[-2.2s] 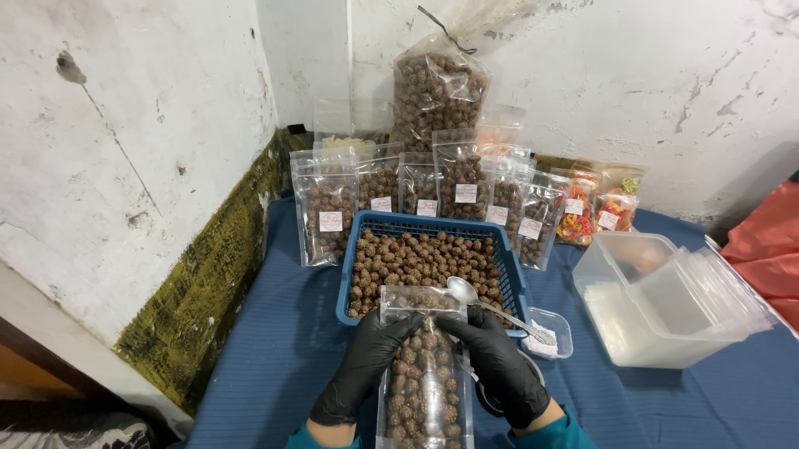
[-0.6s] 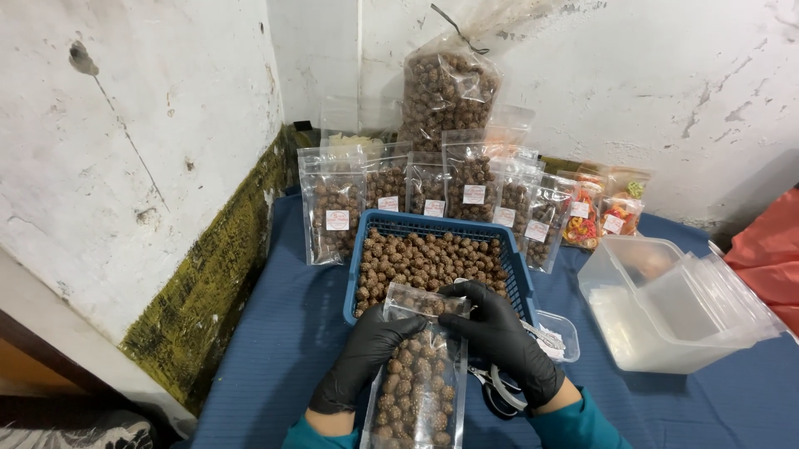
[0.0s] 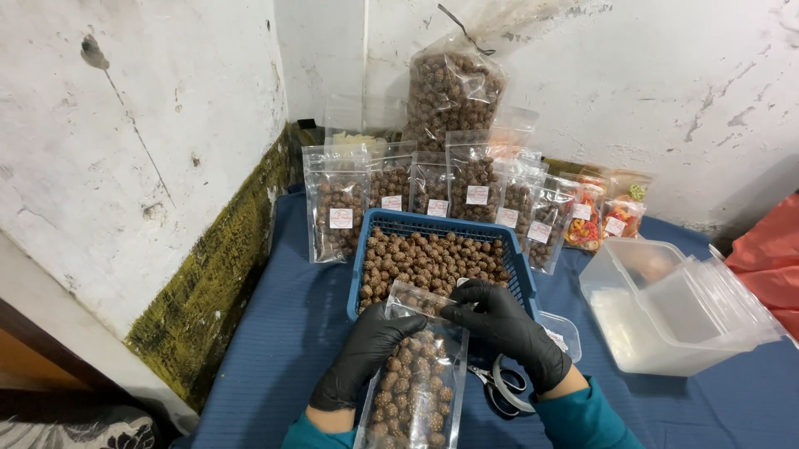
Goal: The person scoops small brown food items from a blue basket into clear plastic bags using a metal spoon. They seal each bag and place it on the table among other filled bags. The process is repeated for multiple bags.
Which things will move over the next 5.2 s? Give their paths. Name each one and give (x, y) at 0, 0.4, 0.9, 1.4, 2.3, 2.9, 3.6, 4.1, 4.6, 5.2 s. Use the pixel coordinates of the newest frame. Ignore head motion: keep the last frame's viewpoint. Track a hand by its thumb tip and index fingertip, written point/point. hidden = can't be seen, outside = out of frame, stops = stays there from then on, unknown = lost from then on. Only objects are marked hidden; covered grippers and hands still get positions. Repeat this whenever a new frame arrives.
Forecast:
clear zip pouch of brown balls: (413, 377) (412, 378) (422, 361) (449, 344) (481, 325) (470, 288) (447, 319) (437, 346) (441, 358) (451, 365)
left hand: (423, 312)/(382, 295) (430, 313)/(403, 299) (422, 302)/(428, 303) (430, 308)/(433, 290) (468, 349)/(466, 347) (449, 324)/(454, 299) (442, 332)/(435, 303) (423, 327)/(420, 305) (440, 327)/(438, 317) (448, 337)/(445, 332)
right hand: (442, 312)/(444, 321) (450, 314)/(437, 317) (482, 287)/(477, 261) (477, 312)/(468, 300) (503, 291)/(498, 280) (468, 321)/(466, 294) (456, 334)/(456, 312) (449, 354)/(444, 325) (467, 335)/(465, 319) (464, 345)/(467, 325)

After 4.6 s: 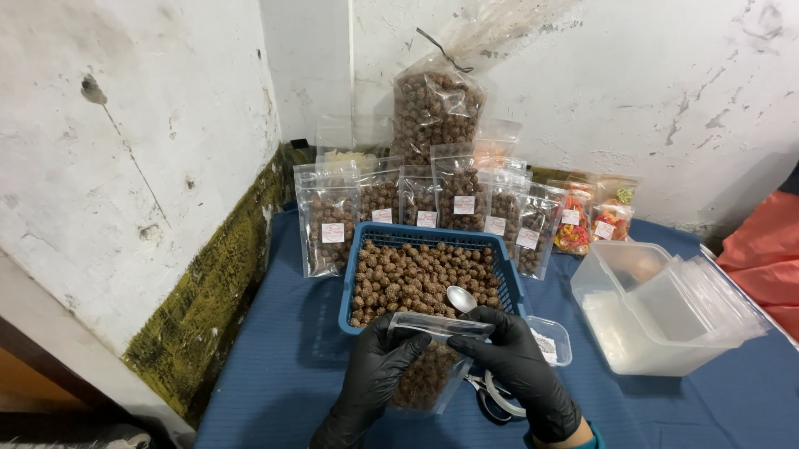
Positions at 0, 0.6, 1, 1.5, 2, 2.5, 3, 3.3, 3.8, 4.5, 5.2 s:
clear zip pouch of brown balls: (429, 364) (439, 371) (439, 375) (440, 377) (432, 385) (431, 386) (429, 380) (424, 375) (432, 387) (434, 366) (456, 382)
left hand: (427, 334)/(426, 325) (436, 344)/(433, 339) (436, 344)/(433, 345) (441, 349)/(444, 346) (436, 368)/(432, 354) (424, 363)/(427, 347) (422, 361)/(417, 353) (407, 353)/(388, 348) (427, 368)/(410, 365) (404, 353)/(392, 353) (448, 354)/(446, 351)
right hand: (454, 341)/(452, 325) (451, 350)/(454, 331) (454, 352)/(452, 332) (449, 355)/(447, 347) (438, 367)/(438, 359) (438, 365)/(435, 354) (457, 353)/(457, 345) (458, 352)/(466, 337) (441, 371)/(439, 357) (476, 346)/(474, 336) (460, 347)/(460, 348)

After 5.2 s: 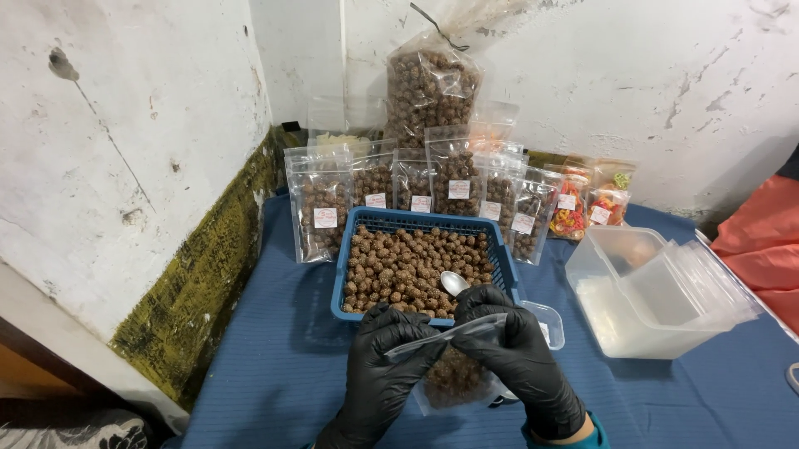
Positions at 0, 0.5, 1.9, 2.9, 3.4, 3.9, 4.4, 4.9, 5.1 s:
clear zip pouch of brown balls: (451, 367) (439, 355) (440, 353) (440, 351) (434, 350) (436, 350) (429, 321) (398, 399) (395, 401)
left hand: (443, 339)/(441, 337) (428, 332)/(427, 331) (410, 322)/(406, 326) (420, 326)/(420, 318) (420, 318)/(416, 319) (421, 321)/(418, 324) (388, 303)/(385, 304) (327, 315)/(329, 299) (379, 350)/(387, 339)
right hand: (455, 333)/(455, 334) (456, 328)/(455, 319) (479, 312)/(484, 305) (466, 328)/(463, 314) (459, 308)/(458, 303) (452, 320)/(450, 313) (459, 322)/(449, 278) (432, 380)/(425, 344) (411, 381)/(412, 342)

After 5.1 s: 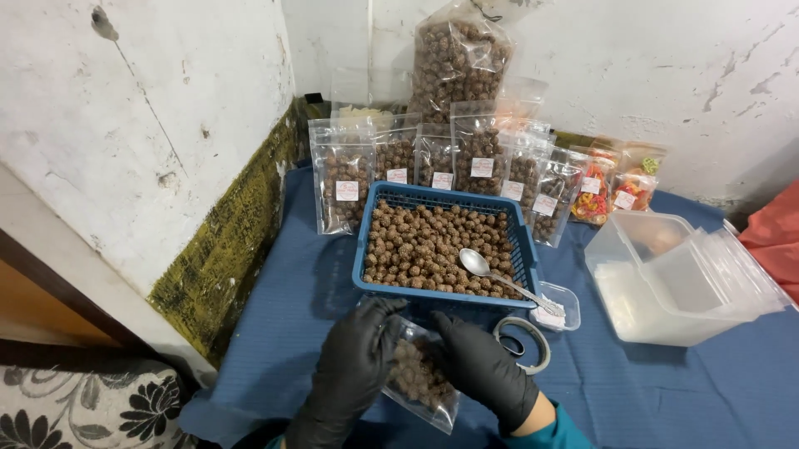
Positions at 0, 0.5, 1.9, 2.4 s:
clear zip pouch of brown balls: (411, 368) (395, 359) stops
small white paper label: hidden hidden (558, 298) (588, 277)
left hand: (398, 318)/(406, 308) (440, 385)/(429, 340) (428, 396)/(415, 331) (427, 397)/(413, 332)
right hand: (427, 349)/(429, 313) (577, 300)/(569, 295) (571, 298)/(569, 301) (608, 270)/(599, 261)

